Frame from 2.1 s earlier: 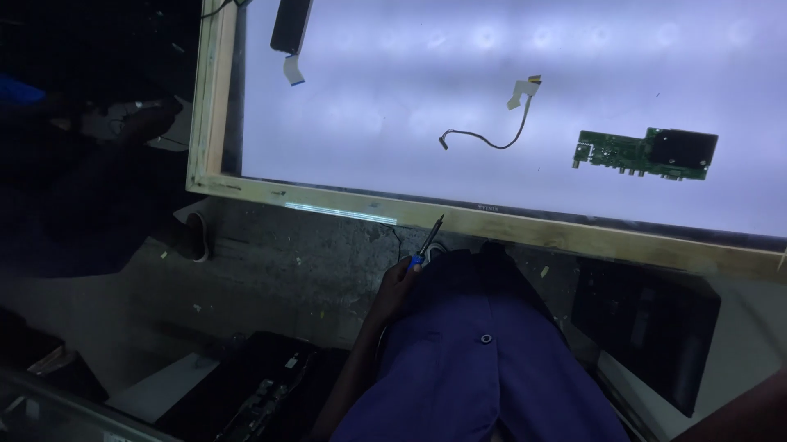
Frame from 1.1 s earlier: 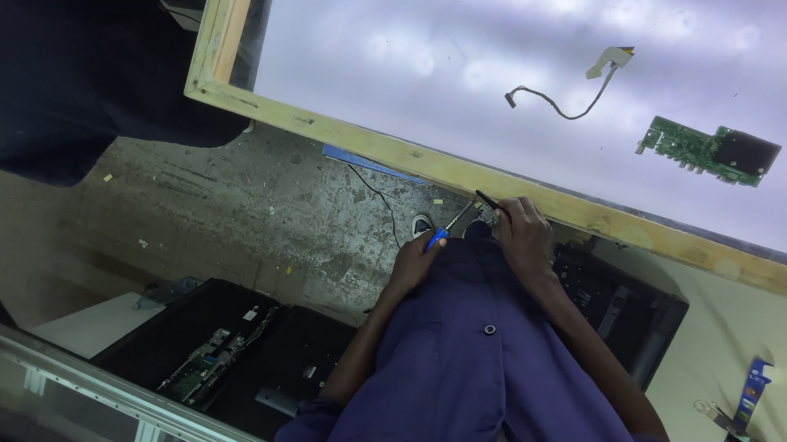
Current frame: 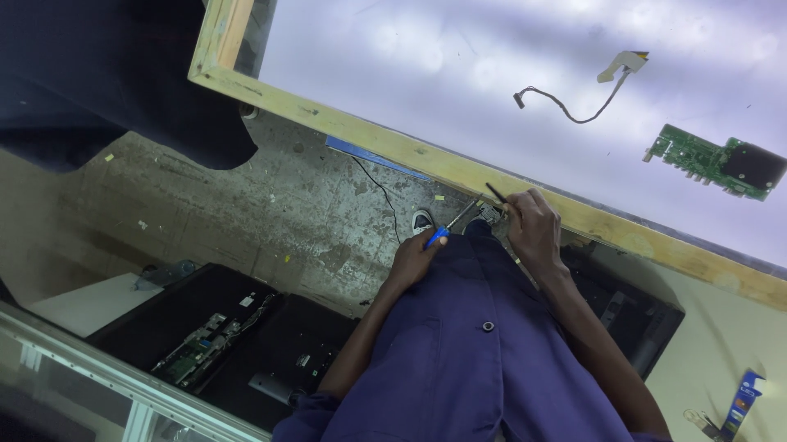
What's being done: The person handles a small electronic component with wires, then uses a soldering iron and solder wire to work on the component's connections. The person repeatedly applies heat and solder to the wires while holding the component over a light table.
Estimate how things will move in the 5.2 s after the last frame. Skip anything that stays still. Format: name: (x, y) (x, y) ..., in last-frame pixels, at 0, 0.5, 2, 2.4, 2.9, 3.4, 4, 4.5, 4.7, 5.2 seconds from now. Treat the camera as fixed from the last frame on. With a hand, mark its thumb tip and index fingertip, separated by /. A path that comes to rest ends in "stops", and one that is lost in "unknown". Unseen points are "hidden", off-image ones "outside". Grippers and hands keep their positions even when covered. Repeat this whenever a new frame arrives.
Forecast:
dark metal tweezers: (504, 200) (502, 202) (503, 204) (484, 216) (508, 205) (498, 207) (500, 206) (510, 198) (502, 205) (517, 197)
right hand: (507, 206)/(509, 204) (504, 206)/(507, 204) (505, 209)/(507, 208) (489, 216)/(493, 215) (507, 208)/(512, 206) (501, 212)/(503, 211) (508, 207)/(511, 207) stops

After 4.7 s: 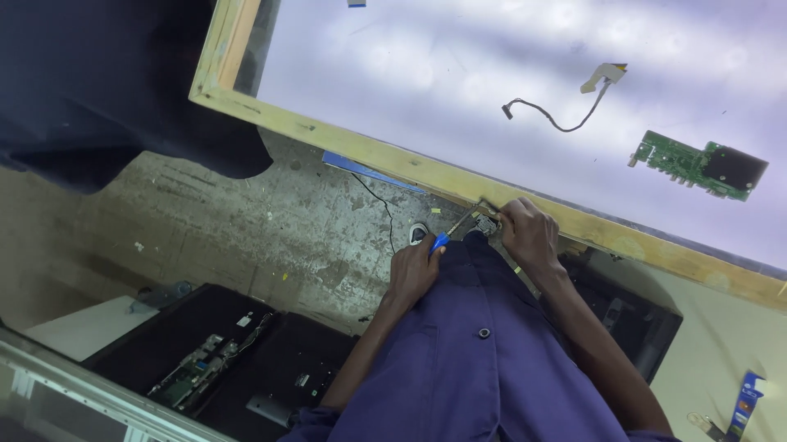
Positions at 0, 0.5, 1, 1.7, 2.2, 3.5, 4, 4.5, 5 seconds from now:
blue-handled soldering iron: (444, 238) (444, 235) (444, 236) (417, 227) (422, 233) (433, 235) (435, 240) stops
dark metal tweezers: (497, 212) (511, 205) (496, 210) (476, 221) (485, 232) (482, 228) (481, 207) stops
left hand: (443, 247)/(435, 246) (444, 251)/(434, 246) (442, 251)/(433, 247) (423, 240)/(412, 242) (428, 243)/(418, 246) (427, 242)/(432, 247) (428, 242)/(438, 253) stops
right hand: (502, 213)/(505, 216) (507, 214)/(508, 217) (502, 213)/(506, 215) (484, 220)/(486, 221) (484, 233)/(489, 230) (481, 232)/(482, 228) (483, 207)/(485, 205) (486, 203)/(486, 203) (488, 202)/(488, 203)

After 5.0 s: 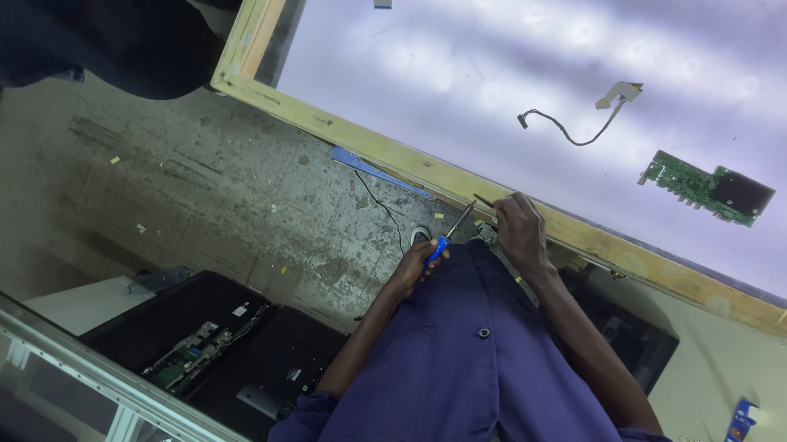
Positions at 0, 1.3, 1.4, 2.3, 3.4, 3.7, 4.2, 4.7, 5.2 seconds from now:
left hand: (436, 242)/(446, 255) (440, 239)/(450, 256) (440, 239)/(450, 257) (441, 239)/(449, 254) (440, 242)/(445, 251) (446, 244)/(439, 244) stops

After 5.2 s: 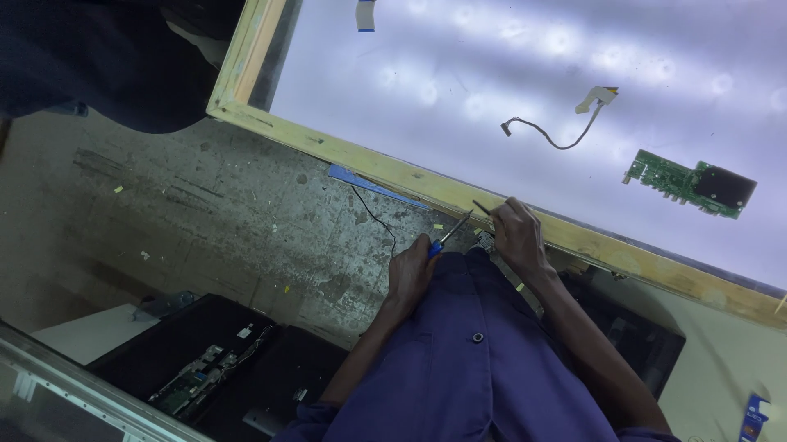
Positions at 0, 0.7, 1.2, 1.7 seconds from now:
dark metal tweezers: (489, 214) (487, 219) (493, 211) (504, 205)
right hand: (493, 215)/(492, 218) (492, 218)/(492, 220) (491, 215)/(491, 217) (503, 209)/(505, 209)

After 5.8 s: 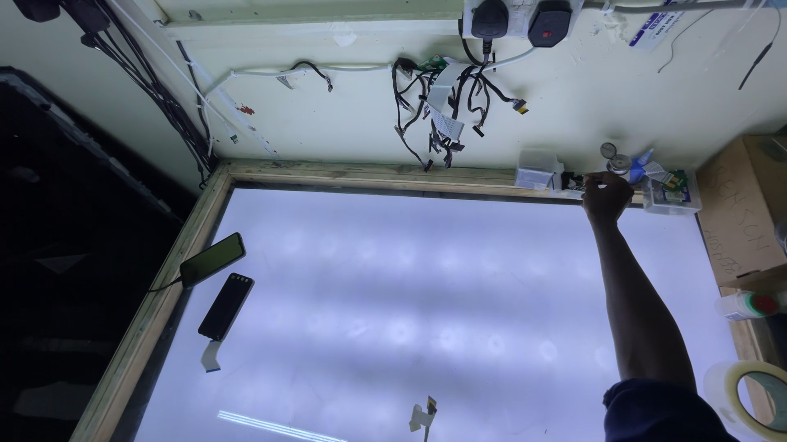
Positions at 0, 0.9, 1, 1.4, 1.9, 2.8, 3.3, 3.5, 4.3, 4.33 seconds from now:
thin bent solder wire: hidden (500, 295) (463, 403) outside outside outside outside outside outside outside
right hand: (590, 172)/(590, 171) (522, 301)/(518, 302) (485, 395)/(481, 397) outside outside outside outside outside outside outside

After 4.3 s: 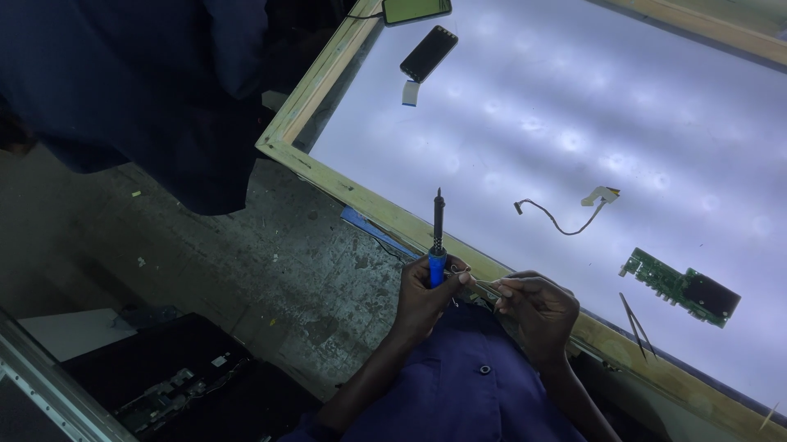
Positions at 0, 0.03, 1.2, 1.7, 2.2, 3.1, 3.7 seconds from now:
blue-handled soldering iron: (437, 257) (437, 256) (436, 259) (427, 259) (425, 252) (454, 265) (543, 262)
thin bent solder wire: (480, 281) (480, 281) (473, 283) (467, 285) (494, 238) (494, 278) (493, 304)
left hand: (470, 273)/(465, 267) (469, 272)/(465, 268) (464, 268)/(461, 272) (458, 267)/(458, 271) (441, 262)/(454, 272) (466, 267)/(477, 248) (468, 266)/(484, 249)
right hand: (503, 286)/(504, 282) (502, 287)/(503, 282) (484, 298)/(483, 296) (481, 294)/(479, 293) (514, 265)/(513, 264) (454, 294)/(454, 277) (514, 283)/(505, 279)

